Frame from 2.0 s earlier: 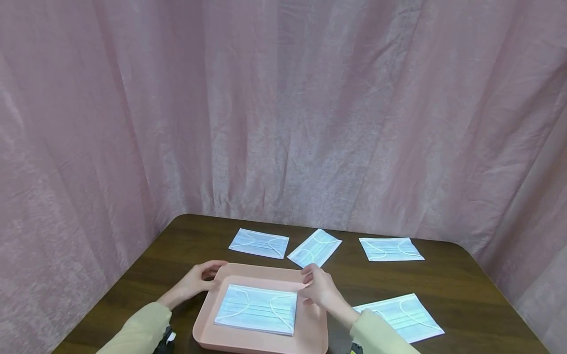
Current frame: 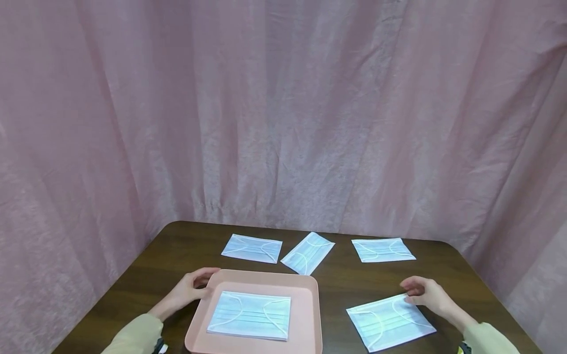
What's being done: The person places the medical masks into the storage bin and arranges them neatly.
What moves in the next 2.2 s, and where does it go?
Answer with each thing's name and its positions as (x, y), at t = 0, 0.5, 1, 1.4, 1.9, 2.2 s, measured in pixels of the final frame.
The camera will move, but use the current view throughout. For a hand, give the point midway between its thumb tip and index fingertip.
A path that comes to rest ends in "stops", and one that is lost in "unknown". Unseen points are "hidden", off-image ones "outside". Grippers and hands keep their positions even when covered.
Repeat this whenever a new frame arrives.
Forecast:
light blue medical mask: (390, 322) (390, 321) (390, 324) (386, 322) (380, 310) hidden

